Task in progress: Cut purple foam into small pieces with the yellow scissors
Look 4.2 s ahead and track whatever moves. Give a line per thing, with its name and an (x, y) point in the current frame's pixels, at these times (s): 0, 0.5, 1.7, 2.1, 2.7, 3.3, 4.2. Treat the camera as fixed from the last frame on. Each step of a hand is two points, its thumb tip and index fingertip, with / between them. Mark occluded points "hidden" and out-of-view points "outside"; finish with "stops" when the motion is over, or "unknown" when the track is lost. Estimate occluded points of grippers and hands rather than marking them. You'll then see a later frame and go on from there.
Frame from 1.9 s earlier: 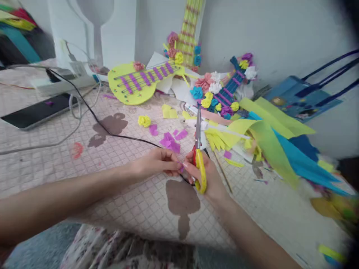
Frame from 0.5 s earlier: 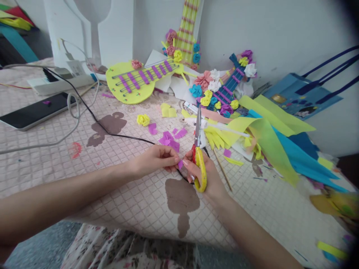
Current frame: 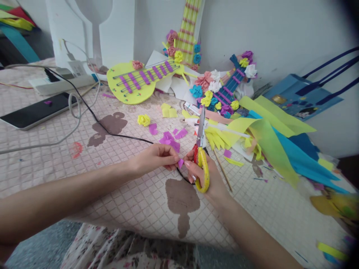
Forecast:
yellow and red scissors: (200, 152) (199, 153) (196, 153) (199, 153) (191, 160) (187, 162) (187, 162)
small purple foam piece: (181, 162) (181, 163) (178, 164) (179, 159) (169, 133) stops
left hand: (182, 161)/(177, 164) (184, 158)/(178, 161) (181, 156)/(179, 159) (182, 159)/(175, 162) (170, 130)/(164, 135) stops
right hand: (184, 162)/(189, 158) (183, 164)/(189, 158) (182, 163)/(187, 159) (185, 160)/(188, 158) (181, 166)/(184, 171) (179, 170)/(185, 173) (177, 169)/(185, 174)

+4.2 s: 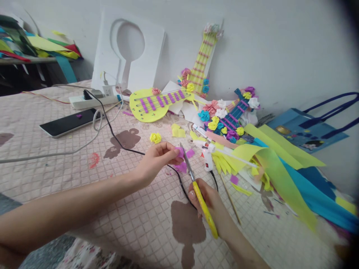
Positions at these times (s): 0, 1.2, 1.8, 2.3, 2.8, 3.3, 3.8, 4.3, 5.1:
yellow and red scissors: (195, 185) (195, 185) (196, 185) (197, 185) (198, 183) (199, 181) (208, 177) (210, 177) (206, 177)
small purple foam piece: (180, 152) (179, 151) (179, 153) (178, 154) (178, 155) (182, 161) (190, 180) (191, 182) (193, 192)
left hand: (182, 151)/(176, 155) (180, 148)/(177, 153) (181, 148)/(176, 153) (181, 151)/(176, 154) (181, 151)/(176, 154) (185, 157)/(179, 161) (194, 178)/(187, 180) (196, 181)/(189, 184) (195, 189)/(191, 189)

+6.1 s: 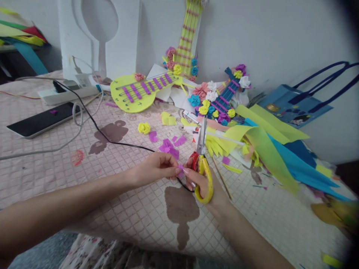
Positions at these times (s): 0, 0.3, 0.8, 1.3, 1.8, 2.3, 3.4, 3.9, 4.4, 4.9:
yellow and red scissors: (200, 158) (198, 161) (187, 168) (186, 169) (186, 169) (186, 169) stops
small purple foam piece: (180, 170) (176, 154) (168, 139) (166, 139) (166, 139) (167, 138) (167, 137) (167, 140) stops
left hand: (184, 172)/(176, 173) (178, 155)/(172, 158) (168, 138)/(163, 143) (168, 139)/(164, 144) (168, 140)/(164, 144) (167, 139)/(164, 142) (167, 137)/(162, 141) stops
right hand: (184, 168)/(189, 167) (190, 166)/(185, 170) (178, 176)/(183, 179) (177, 177)/(184, 181) (176, 176)/(184, 182) (177, 176)/(185, 181) (177, 176)/(187, 181) (181, 176)/(185, 183) (177, 179)/(186, 183) (179, 177)/(187, 183)

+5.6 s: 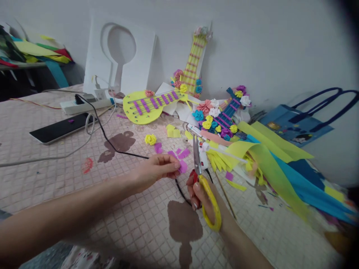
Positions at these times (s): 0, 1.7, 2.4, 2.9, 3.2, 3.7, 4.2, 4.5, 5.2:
yellow and red scissors: (199, 176) (202, 178) (203, 175) (203, 176) (203, 175) (204, 174) (193, 171) (192, 160) (194, 162)
small purple foam piece: (182, 167) (158, 144) (160, 144) (170, 149) (162, 145) hidden hidden hidden hidden
larger purple foam piece: (173, 156) (173, 156) (173, 156) (173, 156) (173, 156) (173, 156) (173, 156) (173, 156) (177, 163)
left hand: (183, 166)/(178, 169) (158, 144)/(159, 149) (157, 145)/(158, 147) (168, 151)/(164, 150) (160, 145)/(162, 148) (164, 149)/(166, 152) (164, 150)/(164, 152) (165, 154)/(172, 155) (175, 157)/(173, 157)
right hand: (193, 183)/(188, 188) (189, 183)/(193, 186) (192, 182)/(191, 185) (192, 183)/(190, 187) (194, 182)/(192, 186) (201, 176)/(189, 184) (194, 174)/(184, 184) (191, 163)/(184, 171) (186, 170)/(189, 173)

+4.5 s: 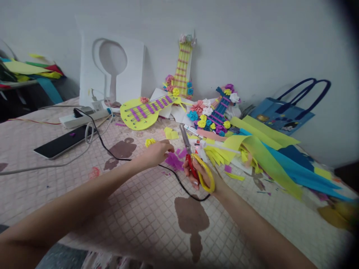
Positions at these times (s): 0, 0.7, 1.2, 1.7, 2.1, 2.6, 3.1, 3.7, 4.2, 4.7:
yellow and red scissors: (192, 157) (194, 159) (193, 161) (195, 161) (193, 161) (201, 159) (201, 159) (203, 159) (200, 161) (200, 161)
larger purple foam piece: (175, 161) (179, 161) (183, 174) (184, 175) (183, 177) (186, 173) stops
left hand: (167, 155)/(173, 155) (176, 156)/(174, 157) (184, 169)/(185, 167) (186, 169)/(179, 174) (187, 170)/(180, 175) (185, 176)/(183, 171) (188, 174)/(184, 171) (184, 176)/(184, 167) (184, 173)/(185, 170) (189, 166)/(185, 169)
right hand: (191, 160)/(186, 168) (188, 166)/(190, 169) (185, 176)/(190, 169) (185, 175)/(189, 169) (183, 174)/(188, 169) (189, 172)/(194, 167) (189, 173)/(193, 168) (191, 172)/(195, 167) (188, 174)/(193, 170) (188, 174)/(193, 169)

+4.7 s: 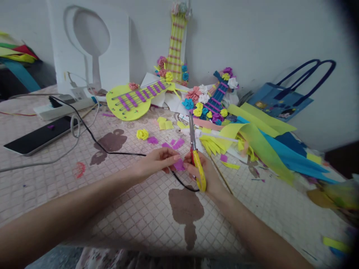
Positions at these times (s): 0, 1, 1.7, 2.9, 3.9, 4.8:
yellow and red scissors: (195, 152) (184, 162) (184, 162) (194, 151) (195, 152) (200, 151)
larger purple foam piece: (179, 164) (168, 143) (167, 142) (177, 157) (178, 160) (182, 159)
left hand: (182, 158)/(179, 160) (169, 139)/(162, 143) (167, 138)/(161, 142) (179, 155)/(174, 159) (177, 157)/(172, 157) (175, 162)/(179, 155)
right hand: (182, 165)/(187, 160) (174, 172)/(180, 174) (177, 172)/(182, 174) (178, 165)/(187, 160) (180, 165)/(187, 161) (186, 163)/(191, 160)

